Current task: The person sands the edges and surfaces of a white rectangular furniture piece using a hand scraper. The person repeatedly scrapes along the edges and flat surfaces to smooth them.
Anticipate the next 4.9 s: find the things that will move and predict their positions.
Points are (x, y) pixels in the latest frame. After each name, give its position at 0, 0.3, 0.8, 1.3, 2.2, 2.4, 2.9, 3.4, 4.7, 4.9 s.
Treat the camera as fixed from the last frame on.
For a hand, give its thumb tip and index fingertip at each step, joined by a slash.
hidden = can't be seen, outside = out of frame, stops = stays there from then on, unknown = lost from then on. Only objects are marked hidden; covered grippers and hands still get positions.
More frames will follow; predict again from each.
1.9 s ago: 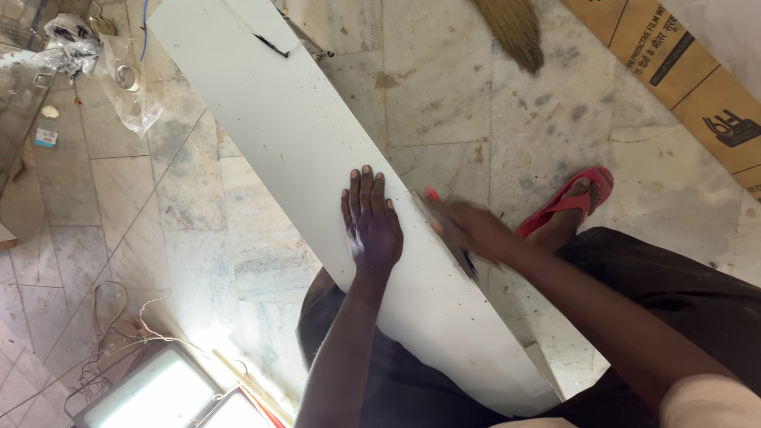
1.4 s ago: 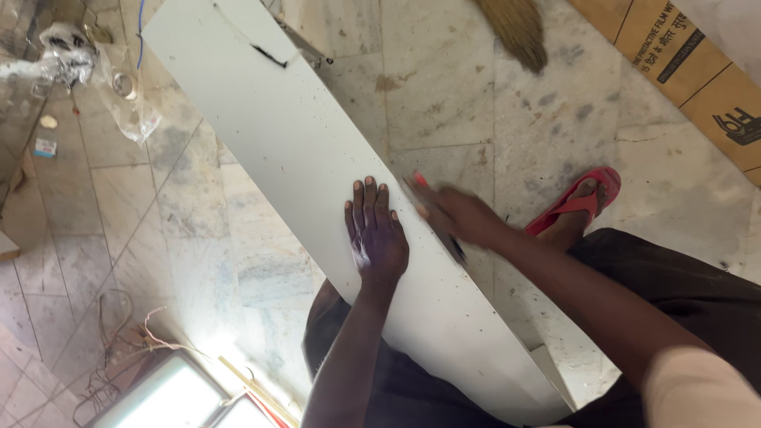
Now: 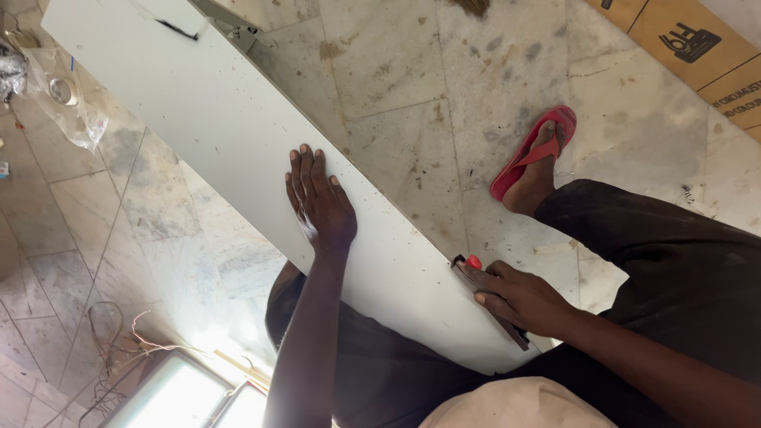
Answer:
metal hand plane with red knob: (489, 301) (412, 211) (440, 241) (389, 185) (489, 296) (431, 225) (323, 74) (487, 177) (463, 186) (477, 209)
left hand: (331, 178)/(318, 151) (343, 178)/(328, 151) (339, 179)/(323, 151) (345, 181)/(320, 156) (339, 178)/(316, 152) (339, 177)/(315, 152) (342, 179)/(320, 154) (386, 254)/(388, 228) (433, 272)/(442, 269) (448, 280)/(450, 262)
right hand: (479, 298)/(463, 270) (401, 209)/(384, 177) (430, 241)/(415, 210) (376, 180)/(360, 149) (479, 294)/(459, 261) (420, 224)/(405, 195) (300, 55)/(296, 13) (486, 145)/(484, 118) (450, 165)/(442, 129) (458, 192)/(449, 157)

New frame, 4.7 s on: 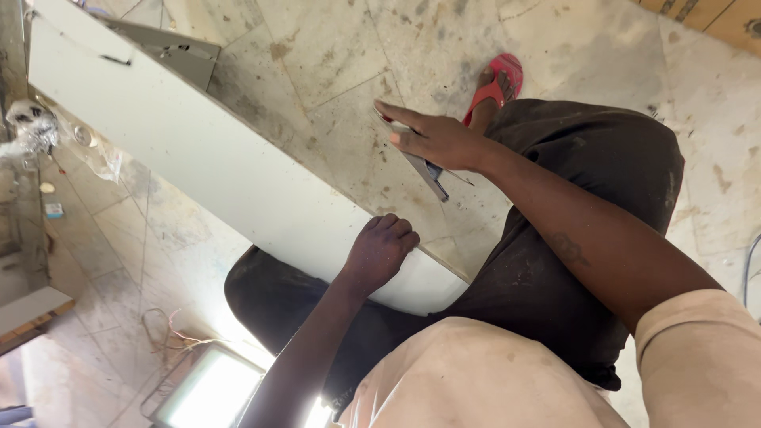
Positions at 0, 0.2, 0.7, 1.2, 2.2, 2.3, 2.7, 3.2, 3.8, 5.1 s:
metal hand plane with red knob: (416, 157) (435, 177) (429, 181) (446, 206) (436, 198) (380, 161) (475, 236) (391, 169) (390, 167) (382, 168)
left hand: (405, 247)/(413, 242) (419, 251)/(418, 233) (431, 247)/(425, 236) (426, 245)/(428, 237) (350, 171)/(318, 154) (353, 173)/(322, 155) (351, 175)/(322, 155) (354, 177)/(326, 159) stops
right hand: (395, 140)/(386, 105) (411, 164)/(399, 131) (415, 166)/(410, 137) (432, 190)/(426, 162) (423, 196)/(405, 167) (366, 158)/(349, 130) (460, 231)/(443, 202) (379, 164)/(365, 140) (379, 160)/(363, 137) (367, 165)/(353, 139)

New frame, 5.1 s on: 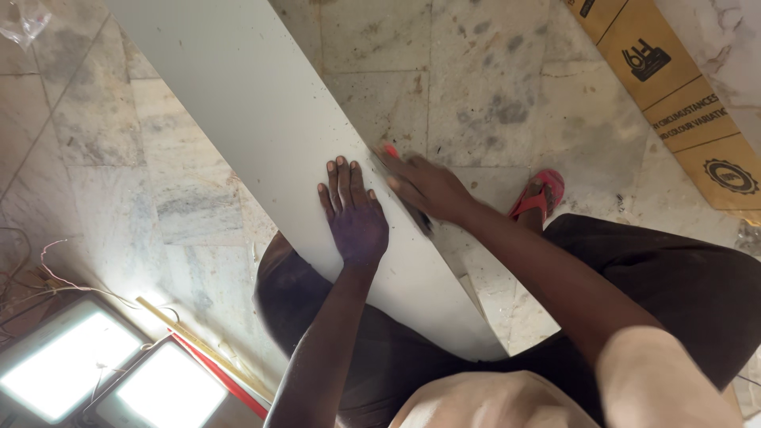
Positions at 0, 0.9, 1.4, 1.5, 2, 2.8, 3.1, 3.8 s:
metal hand plane with red knob: (403, 191) (508, 185) (496, 188) (494, 190) (491, 185) (482, 182) stops
left hand: (371, 192)/(353, 163) (405, 258)/(412, 248) (365, 181)/(369, 174) (370, 195)/(373, 187) (412, 283)/(422, 254) (422, 300)/(437, 287) (416, 280)/(424, 265) (435, 295)/(439, 280)
right hand: (391, 184)/(383, 152) (502, 161)/(506, 123) (490, 167)/(488, 129) (487, 168)/(486, 133) (485, 164)/(484, 128) (475, 160)/(475, 123) (471, 162)/(470, 129) (470, 164)/(469, 130)

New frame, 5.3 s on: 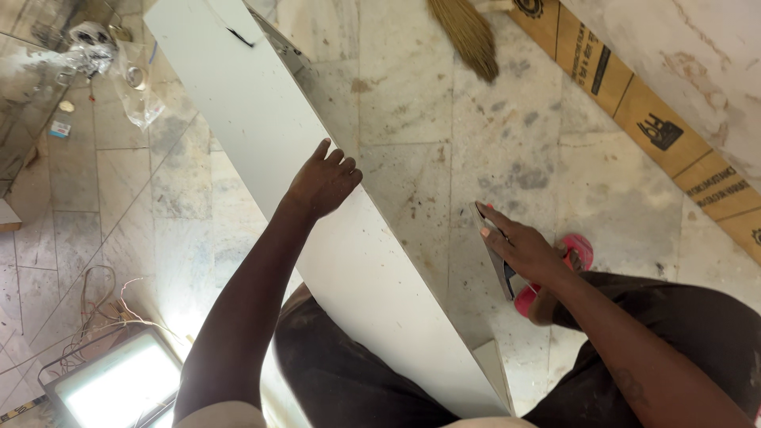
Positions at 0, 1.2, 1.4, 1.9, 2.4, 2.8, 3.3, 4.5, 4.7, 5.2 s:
metal hand plane with red knob: (496, 251) (478, 189) (475, 169) (470, 159) (404, 181) (388, 176) (380, 180) (370, 162) stops
strip of white and black plastic film: (238, 34) (238, 34) (238, 34) (238, 34) (238, 34) (238, 34) (258, 33) (212, 94) (96, 180) (162, 188)
left hand: (343, 181)/(348, 177) (381, 179)/(395, 151) (412, 321)/(446, 305) (281, 127)/(241, 108) (354, 183)/(309, 147) (333, 133)/(300, 106) (287, 50)/(262, 22) (168, 91)/(146, 80) (162, 79)/(123, 63) (295, 48)/(291, 42)
right hand: (484, 232)/(481, 203) (477, 167)/(478, 154) (475, 144)/(479, 137) (470, 130)/(476, 115) (396, 163)/(400, 140) (376, 163)/(374, 140) (372, 173)/(369, 148) (360, 154)/(355, 131) (357, 151)/(349, 126) (358, 155)/(349, 127)

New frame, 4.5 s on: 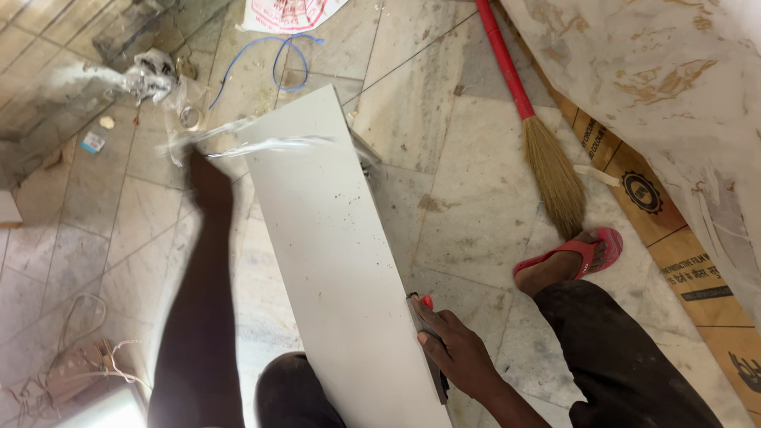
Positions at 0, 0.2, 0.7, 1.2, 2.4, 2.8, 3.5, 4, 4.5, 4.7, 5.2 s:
metal hand plane with red knob: (428, 345) (425, 339) (426, 344) (425, 332) (410, 305) (415, 284) (427, 336) (371, 150) (425, 330) (407, 214) (436, 327)
strip of white and black plastic film: (250, 145) (93, 213) (176, 226) stops
left hand: (216, 170)/(196, 153) (214, 158)/(178, 135) (373, 179)/(369, 169) (369, 78)/(361, 70) (353, 177)/(334, 147) (353, 171)/(335, 143) (354, 170)/(336, 140) (355, 170)/(337, 140) (364, 169)/(351, 136) (369, 171)/(358, 141) (368, 168)/(356, 144)
right hand: (419, 333)/(417, 296) (417, 329)/(413, 292) (417, 334)/(414, 294) (416, 324)/(413, 287) (406, 294)/(408, 265) (409, 271)/(411, 245) (420, 316)/(426, 286) (367, 145)/(369, 122) (420, 320)/(419, 287) (399, 208)/(399, 178) (426, 321)/(424, 283)

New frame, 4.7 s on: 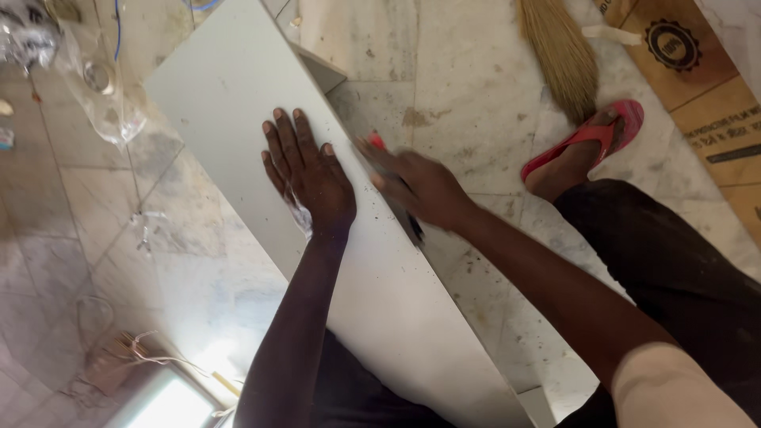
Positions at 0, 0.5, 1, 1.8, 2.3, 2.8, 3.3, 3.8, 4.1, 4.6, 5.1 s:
metal hand plane with red knob: (390, 190) (458, 310) (363, 167) (412, 247) (502, 392) (419, 252) (458, 313) (481, 350) (472, 338) (451, 195) (563, 296)
left hand: (325, 147)/(296, 112) (323, 147)/(295, 116) (325, 149)/(297, 119) (322, 146)/(295, 114) (324, 146)/(298, 115) (323, 146)/(296, 115) (325, 145)/(299, 114) (328, 146)/(302, 115) (327, 145)/(301, 113) (343, 149)/(323, 115) (449, 316)/(457, 306)
right hand: (379, 186)/(366, 146) (446, 307)/(432, 264) (352, 163)/(342, 124) (401, 244)/(388, 209) (483, 377)/(467, 336) (414, 261)/(401, 226) (446, 311)/(432, 274) (467, 347)/(452, 308) (460, 335)/(445, 299) (438, 189)/(443, 136) (567, 283)/(566, 237)

